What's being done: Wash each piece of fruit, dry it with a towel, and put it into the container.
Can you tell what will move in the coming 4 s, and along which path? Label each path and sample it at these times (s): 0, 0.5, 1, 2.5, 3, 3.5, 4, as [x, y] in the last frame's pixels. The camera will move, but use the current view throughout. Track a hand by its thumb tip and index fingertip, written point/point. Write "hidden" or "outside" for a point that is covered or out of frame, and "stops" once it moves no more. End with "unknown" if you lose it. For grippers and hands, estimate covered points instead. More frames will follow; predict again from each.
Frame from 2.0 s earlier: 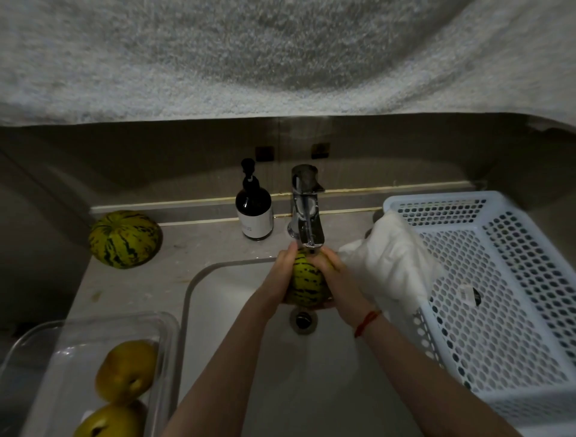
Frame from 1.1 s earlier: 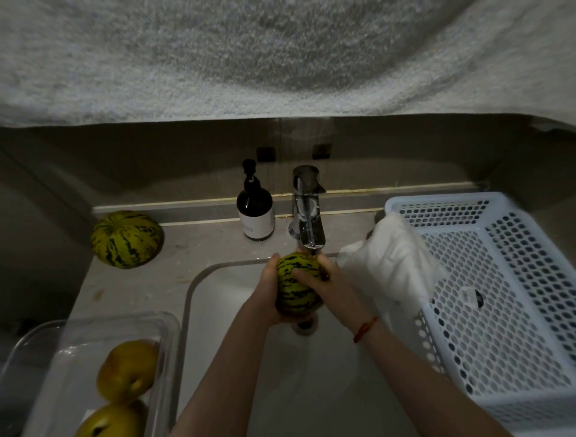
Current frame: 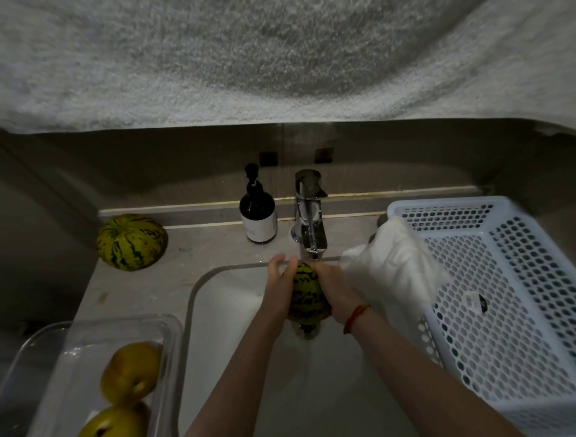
oval green striped melon: [307, 293] [308, 290] [296, 285] [314, 287] [302, 304] [304, 312] [320, 310]
left hand: [296, 255]/[298, 256] [296, 261]/[305, 262] [275, 259]/[311, 272] [304, 260]/[315, 268] [292, 271]/[299, 285] [298, 275]/[300, 292] [312, 279]/[331, 301]
right hand: [299, 260]/[293, 272] [304, 255]/[302, 271] [293, 260]/[295, 259] [317, 184]/[332, 195] [326, 255]/[323, 265] [324, 281]/[311, 286] [382, 287]/[377, 246]

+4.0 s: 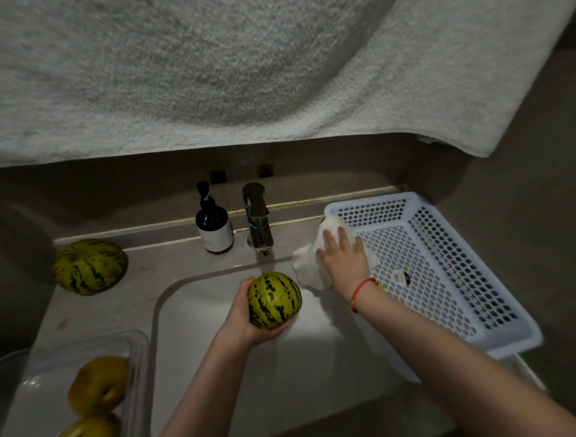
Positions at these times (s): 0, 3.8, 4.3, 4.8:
small white towel: [331, 255] hidden [292, 262] [287, 265]

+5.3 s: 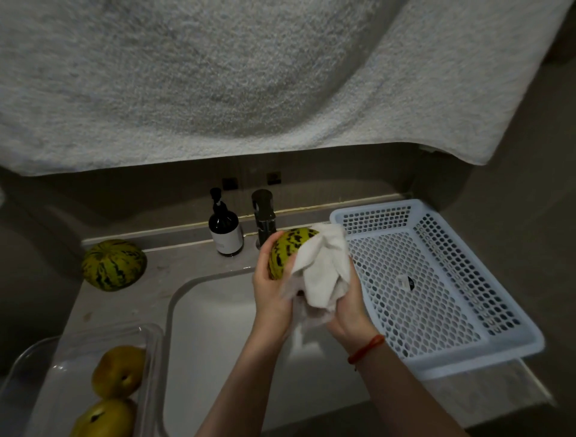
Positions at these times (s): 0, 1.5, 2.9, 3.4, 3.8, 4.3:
oval green striped melon: [293, 257] [311, 260] [283, 263] [122, 338] outside [18, 403]
small white towel: [320, 270] [342, 234] [354, 252] stops
left hand: [311, 257]/[288, 231] [297, 238]/[296, 230] [282, 244]/[271, 228] [138, 336]/[121, 308] [38, 428]/outside [81, 409]/[15, 389]
right hand: [340, 244]/[308, 241] [351, 204]/[327, 214] [278, 242]/[279, 234] [124, 337]/[121, 319] [15, 435]/outside [55, 425]/[25, 361]

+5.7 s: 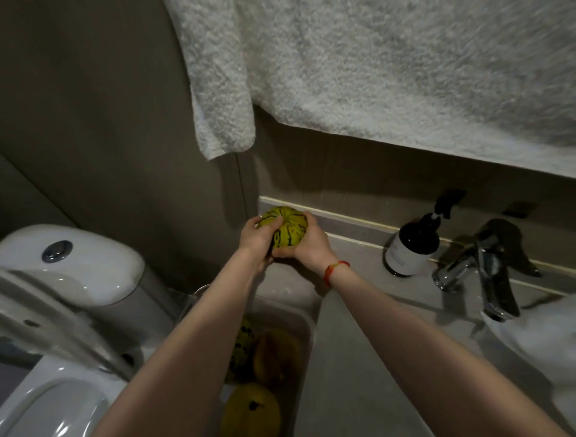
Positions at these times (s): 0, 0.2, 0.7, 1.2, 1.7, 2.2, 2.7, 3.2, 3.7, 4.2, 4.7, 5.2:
round green striped melon: [283, 228] [297, 227] [420, 336] [454, 350] [450, 346] [448, 341] [450, 340] [430, 339] [431, 335] [462, 358] [458, 355] [464, 348]
chrome faucet lever: [500, 243] [500, 243] [500, 243] [500, 243] [494, 241] [497, 237] [492, 234] stops
left hand: [281, 216]/[270, 217] [273, 199]/[287, 215] [416, 301]/[430, 324] [460, 339]/[441, 325] [462, 335]/[438, 321] [455, 327]/[440, 321] [457, 329]/[444, 314] [434, 298]/[409, 311] [435, 304]/[421, 299] [456, 319]/[453, 328] [497, 354]/[477, 326] [481, 387]/[491, 325]
right hand: [270, 253]/[293, 214] [280, 251]/[311, 205] [395, 373]/[443, 312] [479, 363]/[487, 329] [521, 255]/[511, 263] [529, 239]/[528, 263] [476, 326]/[477, 326] [456, 311]/[443, 315] [451, 297]/[442, 306] [474, 334]/[486, 332] [480, 339]/[470, 327] [476, 324]/[450, 319]

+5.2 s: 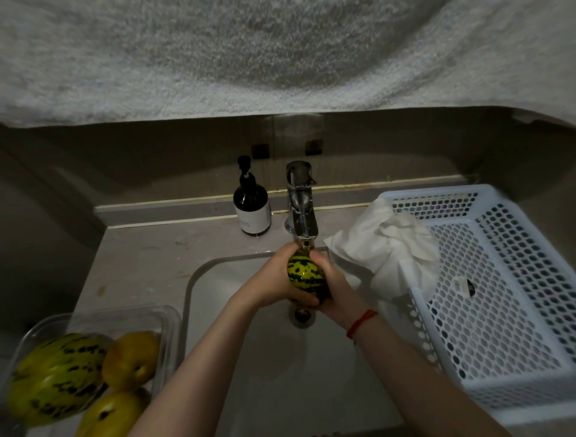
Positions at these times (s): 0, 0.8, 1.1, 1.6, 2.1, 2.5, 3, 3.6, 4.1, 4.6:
round green striped melon: [307, 275] [295, 279] [296, 274] [296, 275] [303, 276] [305, 278] [301, 274] [306, 274] [299, 273] [303, 275]
left hand: [318, 300]/[315, 249] [295, 265]/[297, 262] [300, 275]/[285, 252] [283, 250]/[309, 256] [287, 258]/[302, 264] [317, 269]/[304, 256] [291, 249]/[314, 260] [320, 276]/[308, 242] [291, 251]/[299, 252] [293, 245]/[321, 256]
right hand: [309, 252]/[296, 256] [309, 246]/[295, 254] [308, 241]/[279, 259] [290, 249]/[292, 247] [302, 258]/[306, 246] [313, 244]/[302, 248] [296, 254]/[303, 241] [318, 246]/[296, 257] [292, 250]/[295, 247] [303, 249]/[300, 250]

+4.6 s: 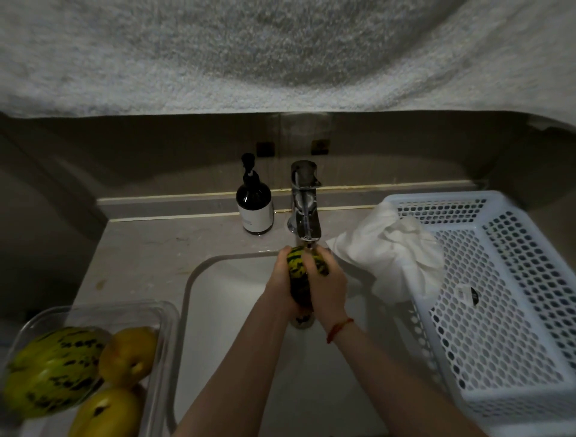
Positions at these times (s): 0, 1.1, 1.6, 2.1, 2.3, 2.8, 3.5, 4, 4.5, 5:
round green striped melon: [304, 277] [306, 279] [292, 285] [251, 260] [230, 232] [245, 209] [245, 210] [223, 222] [231, 254] [280, 280]
left hand: [295, 245]/[323, 257] [306, 247]/[310, 262] [289, 252]/[288, 259] [236, 233]/[250, 241] [208, 205]/[234, 214] [221, 186]/[235, 188] [216, 189]/[233, 191] [201, 199]/[229, 195] [209, 232]/[242, 232] [255, 251]/[281, 268]
right hand: [305, 251]/[302, 251] [328, 239]/[318, 258] [309, 187]/[325, 208] [297, 137]/[281, 173] [250, 141]/[253, 167] [239, 161]/[249, 162] [240, 162]/[247, 164] [209, 183]/[209, 178] [216, 255]/[250, 222] [266, 266]/[292, 243]

